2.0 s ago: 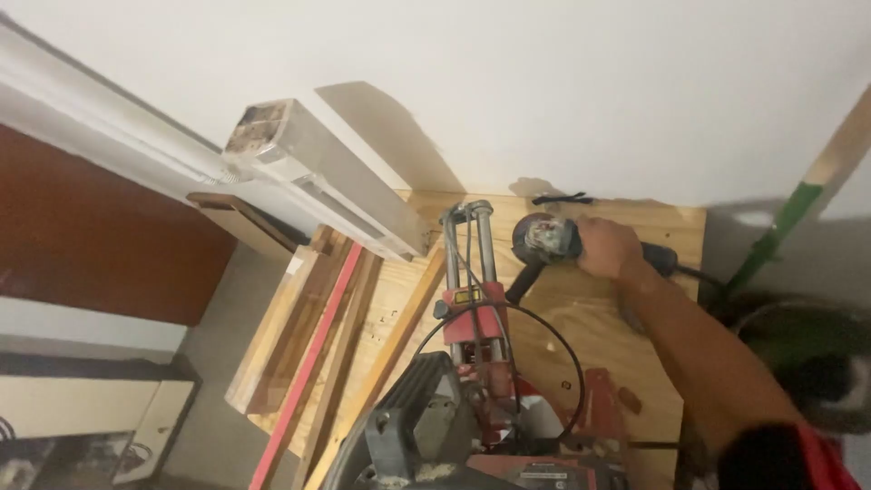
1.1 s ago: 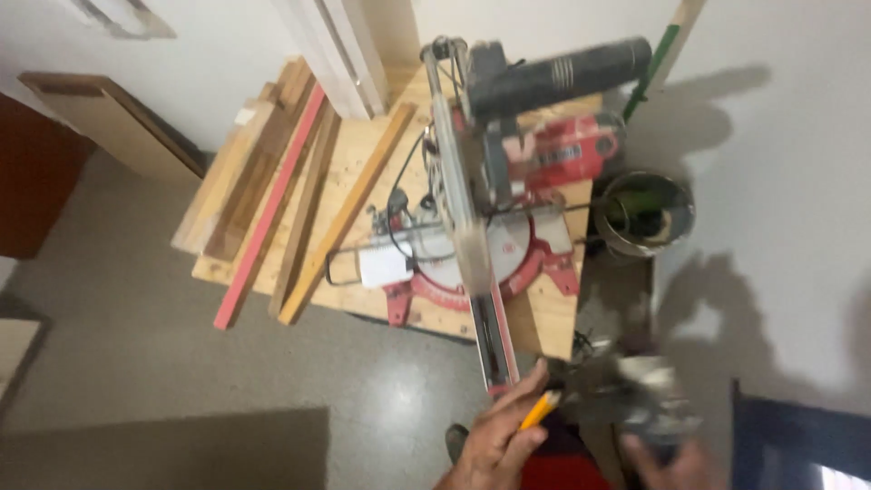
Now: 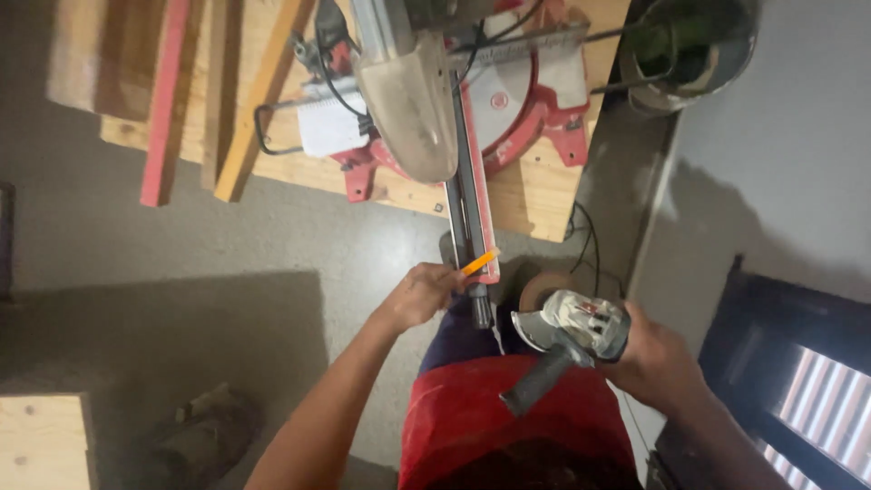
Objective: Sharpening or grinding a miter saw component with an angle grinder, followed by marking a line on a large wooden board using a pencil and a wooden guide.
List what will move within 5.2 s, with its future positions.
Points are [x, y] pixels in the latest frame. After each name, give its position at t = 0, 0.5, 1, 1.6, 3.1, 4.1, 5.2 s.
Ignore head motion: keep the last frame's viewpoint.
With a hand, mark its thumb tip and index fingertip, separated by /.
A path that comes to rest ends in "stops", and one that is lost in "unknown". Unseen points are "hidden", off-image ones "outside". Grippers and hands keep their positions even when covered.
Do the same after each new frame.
angle grinder with side handle: [585, 327] [552, 297] [546, 294] [545, 298] [546, 295] [541, 294] [550, 316]
left hand: [462, 273]/[458, 295] [463, 268]/[444, 293] [455, 268]/[436, 289] [454, 267]/[432, 288] [458, 265]/[434, 288] [455, 264]/[435, 285] [462, 305]/[460, 286]
right hand: [583, 359]/[612, 323] [555, 324]/[589, 283] [545, 325]/[582, 273] [551, 327]/[583, 280] [545, 324]/[583, 275] [542, 320]/[579, 277] [549, 341]/[582, 296]

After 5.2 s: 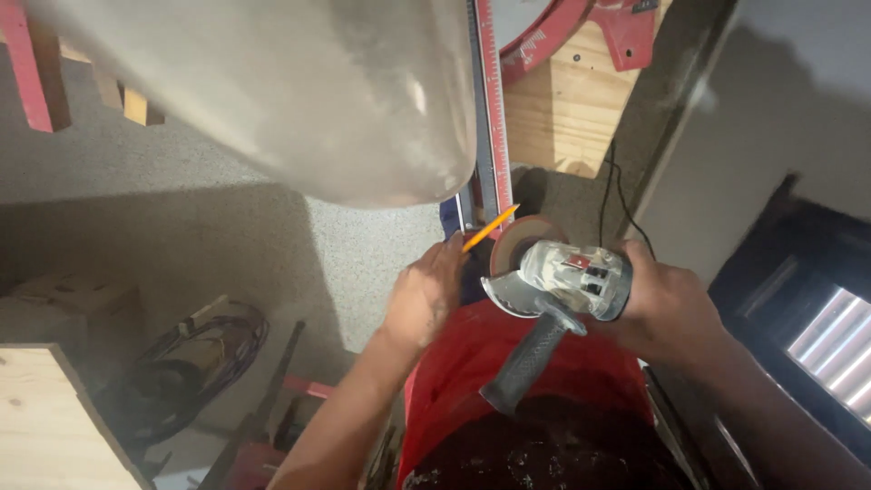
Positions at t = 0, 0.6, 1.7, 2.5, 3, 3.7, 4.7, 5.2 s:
orange carpenter's pencil: [489, 229] [494, 240] [493, 238] [490, 238] [488, 238] [480, 252] [478, 259] [479, 260]
left hand: [464, 262]/[461, 236] [461, 299]/[460, 240] [467, 286]/[468, 244] [465, 280]/[466, 243] [464, 283]/[464, 247] [460, 282]/[468, 250] [477, 283]/[476, 249] [480, 282]/[478, 248]
right hand: [571, 315]/[614, 253] [578, 320]/[614, 248] [573, 312]/[601, 243] [580, 314]/[598, 252] [580, 314]/[597, 251] [576, 309]/[594, 248] [569, 310]/[586, 254] [566, 313]/[587, 250]

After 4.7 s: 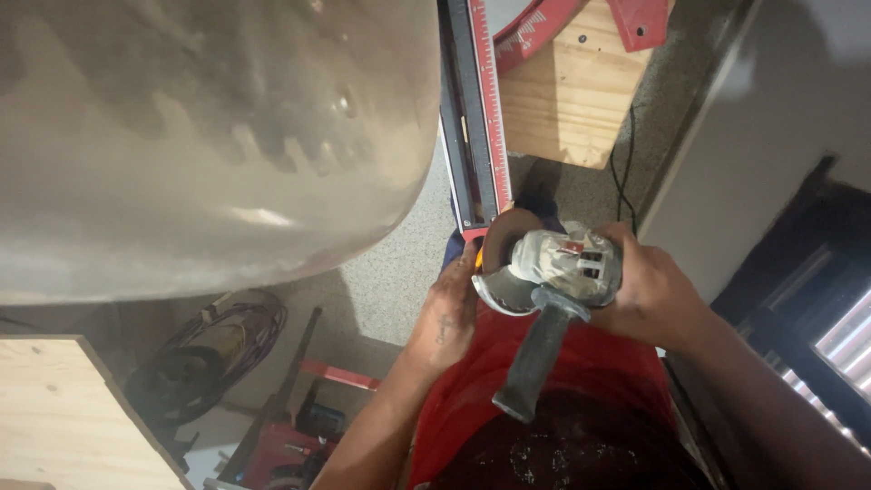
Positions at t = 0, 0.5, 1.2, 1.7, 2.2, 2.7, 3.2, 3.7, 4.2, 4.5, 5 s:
angle grinder with side handle: [565, 267] [564, 267] [563, 267] [560, 273] [587, 268] [586, 258] stops
orange carpenter's pencil: [479, 256] [480, 257] [478, 257] [478, 255] [501, 234] stops
right hand: [573, 309]/[592, 250] [570, 311]/[594, 245] [570, 312]/[596, 248] [568, 316]/[594, 250] [594, 316]/[619, 239] [586, 306]/[617, 230] [584, 306]/[620, 226] [590, 310]/[614, 232] [584, 306]/[620, 225] [591, 308]/[618, 230] [592, 310]/[621, 228]

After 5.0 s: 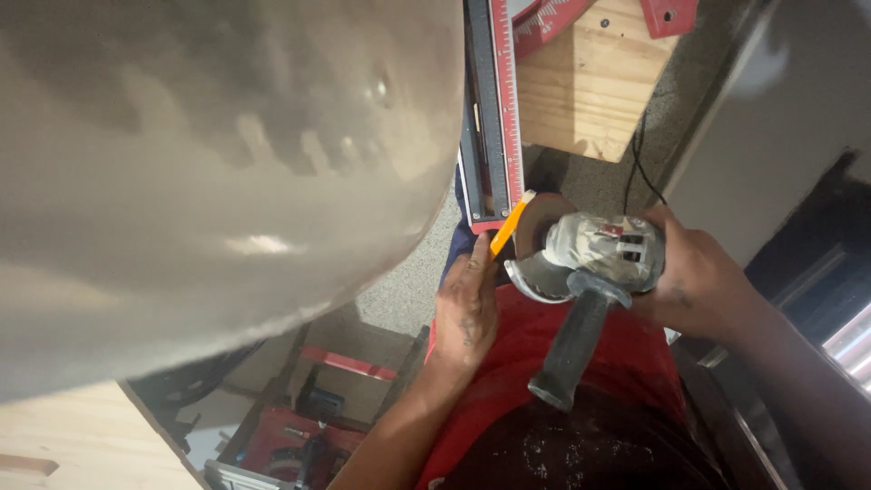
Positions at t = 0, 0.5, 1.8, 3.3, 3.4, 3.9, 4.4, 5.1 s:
right hand: [602, 304]/[634, 219] [598, 304]/[635, 222] [602, 301]/[637, 218] [591, 301]/[631, 221] [596, 305]/[634, 225] [608, 311]/[648, 233] [589, 308]/[632, 223] [595, 304]/[632, 223]

